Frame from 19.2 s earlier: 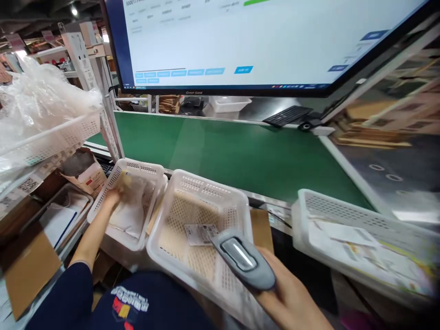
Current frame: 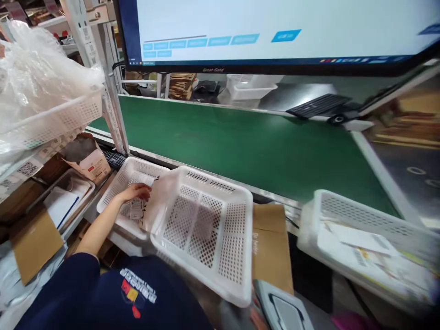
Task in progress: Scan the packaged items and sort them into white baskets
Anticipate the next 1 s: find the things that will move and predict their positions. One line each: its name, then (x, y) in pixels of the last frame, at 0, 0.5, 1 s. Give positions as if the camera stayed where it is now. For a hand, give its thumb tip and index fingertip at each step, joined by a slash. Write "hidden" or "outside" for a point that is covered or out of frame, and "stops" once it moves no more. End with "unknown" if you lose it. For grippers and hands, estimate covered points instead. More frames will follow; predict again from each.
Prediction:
small barcode packet: (136, 210) (137, 204) (174, 181)
left hand: (144, 191)/(143, 191) (134, 199)/(134, 196) (161, 175)/(164, 177)

